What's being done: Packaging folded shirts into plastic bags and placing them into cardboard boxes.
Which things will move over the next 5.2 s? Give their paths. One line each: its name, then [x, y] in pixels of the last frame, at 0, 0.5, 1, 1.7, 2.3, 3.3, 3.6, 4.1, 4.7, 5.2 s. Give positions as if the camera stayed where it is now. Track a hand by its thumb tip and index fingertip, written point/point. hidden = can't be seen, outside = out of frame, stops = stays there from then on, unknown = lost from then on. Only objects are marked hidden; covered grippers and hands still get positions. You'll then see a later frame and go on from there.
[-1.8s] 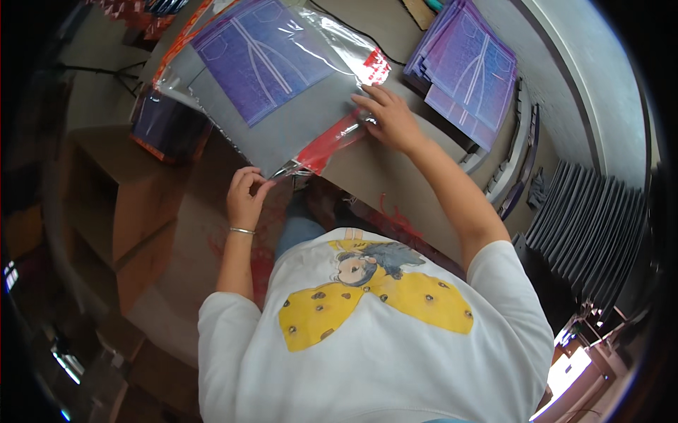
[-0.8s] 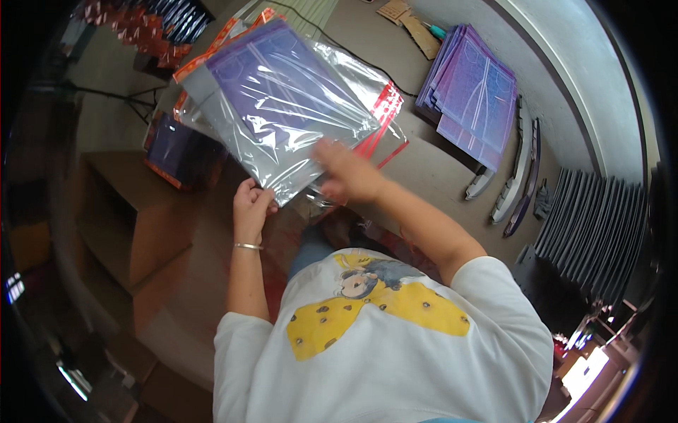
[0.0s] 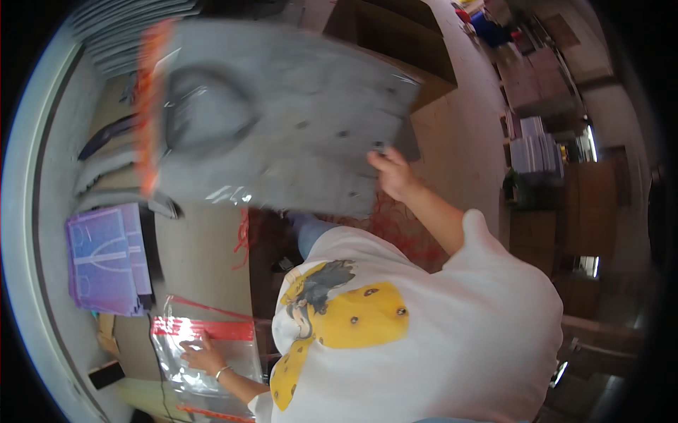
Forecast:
bagged gray shirt with purple paper pants: [278, 122] [438, 127] [380, 107] [345, 105] hidden hidden hidden hidden hidden hidden
folded gray shirt: hidden [249, 39] [249, 39] [291, 36] [181, 195] [237, 246] [227, 254] [212, 256] [224, 258] [213, 257]
clear plastic bag with orange header: [207, 360] [207, 360] [207, 360] [207, 360] [207, 360] [209, 378] [209, 381] [212, 383] [212, 384] [209, 379]
red adhesive backing strip: hidden hidden hidden hidden [213, 307] hidden hidden [203, 341] [208, 343] [201, 342]
left hand: [204, 333]/[180, 343] [192, 340]/[175, 356] [207, 337]/[189, 356] [238, 161]/[206, 157] [192, 242]/[197, 236] [222, 344]/[223, 336] [233, 340]/[225, 336] [263, 359]/[262, 360] [271, 359]/[271, 362] [263, 344]/[262, 346]
right hand: [372, 154]/[366, 142] [480, 107]/[479, 105] [369, 60]/[371, 63] [345, 28]/[338, 17] [227, 139]/[217, 137] [211, 174]/[203, 172] [197, 191]/[192, 192] [198, 195]/[193, 190] [214, 193]/[208, 189] [225, 204]/[211, 198]

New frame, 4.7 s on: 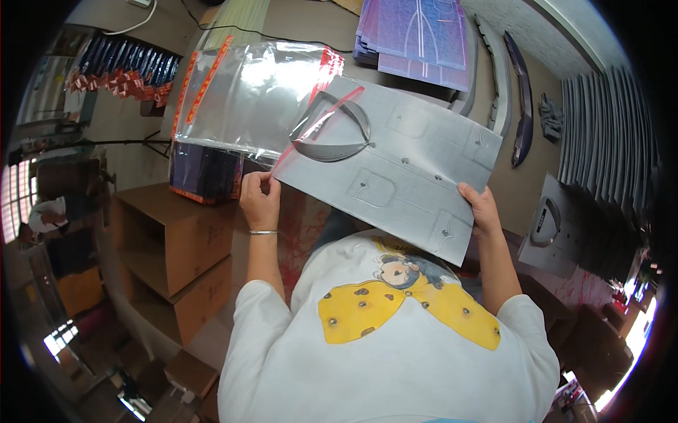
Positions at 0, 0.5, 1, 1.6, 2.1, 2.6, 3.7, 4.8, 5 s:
folded gray shirt: [392, 164] [394, 151] [393, 146] [389, 152] [388, 145] [377, 142] [367, 127] [352, 113] [345, 111]
clear plastic bag with orange header: [263, 104] [266, 101] [272, 102] [264, 103] [258, 103] [248, 102] [250, 99] [286, 81] [279, 78]
red adhesive backing strip: [318, 122] [317, 111] [336, 118] [343, 91] [332, 81] [314, 81] [308, 67] hidden hidden
left hand: [271, 178]/[269, 176] [288, 173]/[286, 170] [315, 174]/[310, 173] [331, 128]/[332, 119] [328, 126]/[332, 108] [316, 129]/[321, 104] [312, 119]/[326, 91] [315, 108]/[333, 76] [314, 107]/[335, 77]
right hand: [463, 185]/[461, 174] [447, 188]/[450, 172] [443, 180]/[448, 164] [442, 176]/[446, 159] [439, 169]/[443, 155] [423, 157]/[429, 150] [407, 134]/[412, 124] [397, 130]/[398, 129] [392, 129]/[394, 128]

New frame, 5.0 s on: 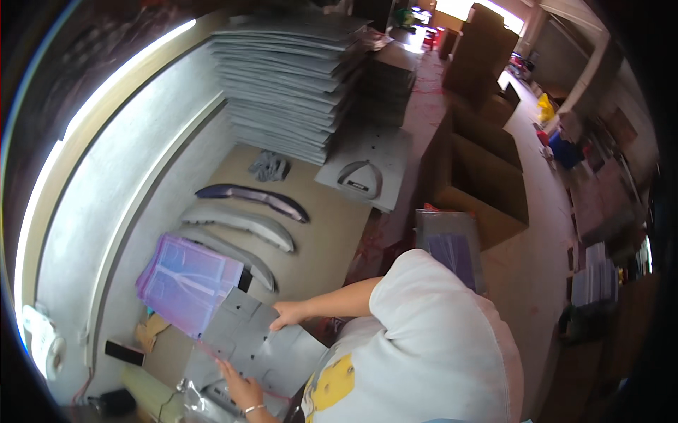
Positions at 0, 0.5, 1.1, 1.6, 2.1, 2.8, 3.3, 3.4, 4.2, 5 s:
folded gray shirt: [254, 351] [252, 357] [255, 362] [253, 360] [250, 370] [243, 359] [246, 355] [244, 359] [224, 339] [247, 387]
clear plastic bag with orange header: [217, 393] [223, 407] [226, 413] [228, 415] [228, 420] [231, 418] [235, 417] [236, 415] [213, 413] [219, 417]
red adhesive backing strip: hidden [213, 347] [214, 357] [209, 356] [210, 364] [199, 359] [279, 382] [283, 378] [224, 374] [185, 357]
left hand: [246, 380]/[224, 359] [251, 372]/[228, 354] [250, 376]/[225, 361] [251, 378]/[227, 363] [249, 384]/[224, 372] [240, 378]/[213, 367] [240, 374]/[213, 363] [244, 372]/[216, 360] outside outside
right hand: [271, 330]/[272, 323] [272, 329]/[269, 320] [270, 330]/[267, 323] [268, 326]/[262, 319] [263, 339]/[259, 332] [260, 323]/[252, 311] [258, 318]/[254, 312] [258, 319]/[252, 312] [246, 292]/[234, 289] [250, 333]/[245, 358]

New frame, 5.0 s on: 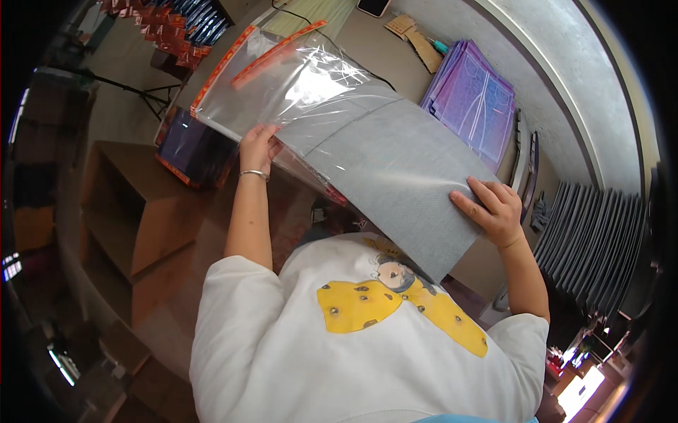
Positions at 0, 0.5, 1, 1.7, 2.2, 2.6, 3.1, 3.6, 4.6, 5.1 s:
folded gray shirt: [392, 169] [482, 102] [394, 154] [399, 151] [386, 141] [391, 154] [392, 159] [394, 181] [381, 159] [360, 138]
clear plastic bag with orange header: [323, 106] [355, 38] [353, 111] [323, 102] [338, 108] [316, 110] [328, 121] [330, 155] [324, 127] [308, 96]
red adhesive backing strip: [451, 104] [461, 77] [394, 140] [409, 123] [420, 128] [419, 135] [417, 144] [410, 181] [392, 163] [370, 118]
left hand: [273, 125]/[273, 123] [294, 87]/[284, 67] [367, 169]/[364, 137] [380, 159]/[388, 143] [380, 173]/[394, 149] [373, 159]/[390, 133] [384, 187]/[406, 169] [324, 82]/[328, 79] [374, 95]/[370, 66] [349, 150]/[352, 141]
right hand: [475, 206]/[454, 194] [531, 169]/[537, 155] [435, 192]/[437, 184] [446, 187]/[448, 177] [433, 189]/[433, 182] [442, 184]/[443, 175] [442, 192]/[444, 183] [456, 203]/[455, 193] [439, 192]/[436, 185] [403, 172]/[405, 164]

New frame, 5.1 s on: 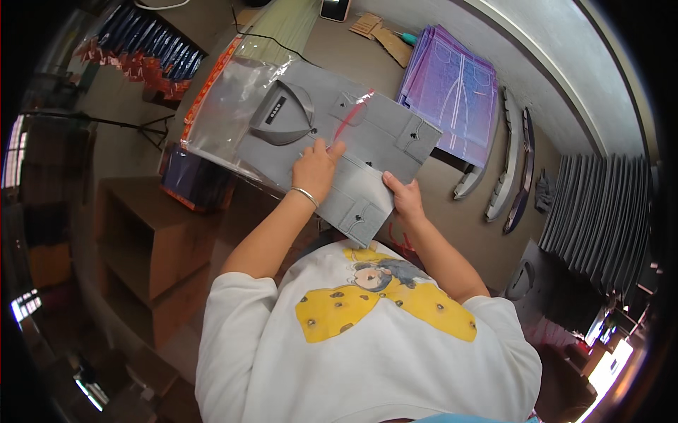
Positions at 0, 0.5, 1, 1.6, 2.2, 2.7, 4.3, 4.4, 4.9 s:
folded gray shirt: [339, 146] [342, 151] [339, 138] [322, 138] [292, 88] [316, 126] [301, 134] stops
clear plastic bag with orange header: [281, 114] [279, 124] [301, 122] [308, 134] [281, 84] [307, 125] [298, 133] stops
purple paper pants: [459, 90] [459, 90] [459, 90] [459, 90] [459, 90] [459, 90] [274, 116] stops
red adhesive backing strip: [345, 125] [362, 118] [379, 123] [420, 148] [388, 151] [365, 154] [359, 172] [361, 162] [400, 226]
left hand: [329, 160]/[331, 151] [342, 160]/[345, 142] [357, 164]/[367, 133] [394, 196]/[410, 164] [395, 245]/[421, 214] [335, 182]/[330, 154] [329, 177]/[325, 175] [332, 183]/[328, 175] [332, 193]/[327, 175]
right hand: [386, 174]/[388, 165] [393, 178]/[396, 168] [391, 167]/[395, 157] [381, 174]/[386, 163] [361, 144]/[364, 134] [438, 126]/[452, 113] [374, 142]/[373, 135] [362, 170]/[359, 163] [421, 250]/[417, 249]

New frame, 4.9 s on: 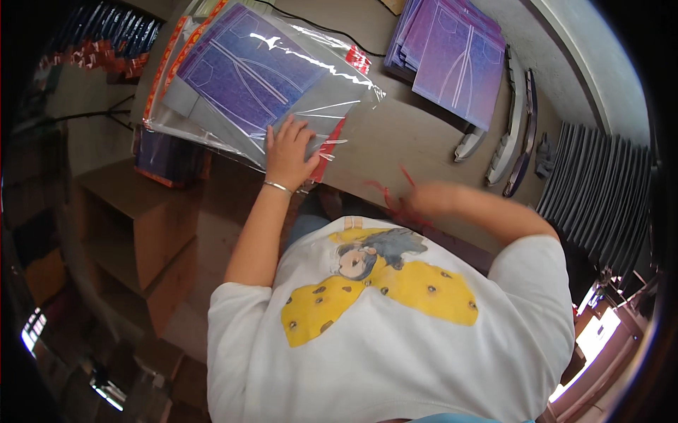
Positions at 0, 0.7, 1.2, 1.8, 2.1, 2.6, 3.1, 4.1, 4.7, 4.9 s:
folded gray shirt: [278, 93] [262, 97] [264, 95] [466, 320] [426, 330] [446, 324] [446, 324] hidden hidden hidden
clear plastic bag with orange header: [275, 92] [261, 95] [262, 94] [462, 309] [423, 325] [450, 325] [450, 325] hidden hidden hidden
purple paper pants: [249, 72] [243, 77] [235, 74] hidden hidden hidden hidden hidden hidden hidden
folded gray shirt: [529, 249] [529, 249] [529, 249] [529, 249] [529, 249] [529, 249] [518, 270] [430, 191] [430, 156] [439, 164]
clear plastic bag with orange header: [346, 140] [346, 140] [346, 140] [346, 140] [346, 140] [346, 140] [346, 140] [259, 89] [247, 86] [240, 87]
red adhesive backing strip: [394, 188] [407, 180] [407, 180] [407, 180] [407, 180] [407, 180] [407, 180] hidden hidden hidden
left hand: [318, 157]/[311, 136] [267, 179]/[255, 176] [248, 180]/[243, 154] [407, 191]/[420, 186] [432, 227]/[441, 222] [436, 242]/[444, 230] [478, 260]/[473, 252] [302, 130]/[288, 127] [269, 111]/[270, 114] [270, 112]/[255, 107]
right hand: [417, 215]/[413, 213] [364, 79]/[369, 69] [325, 150]/[299, 121] [410, 350]/[413, 348] [390, 334]/[388, 334] [455, 289]/[450, 285] [503, 290]/[505, 284] [475, 248]/[474, 232] [464, 223]/[467, 207] [489, 236]/[490, 218]

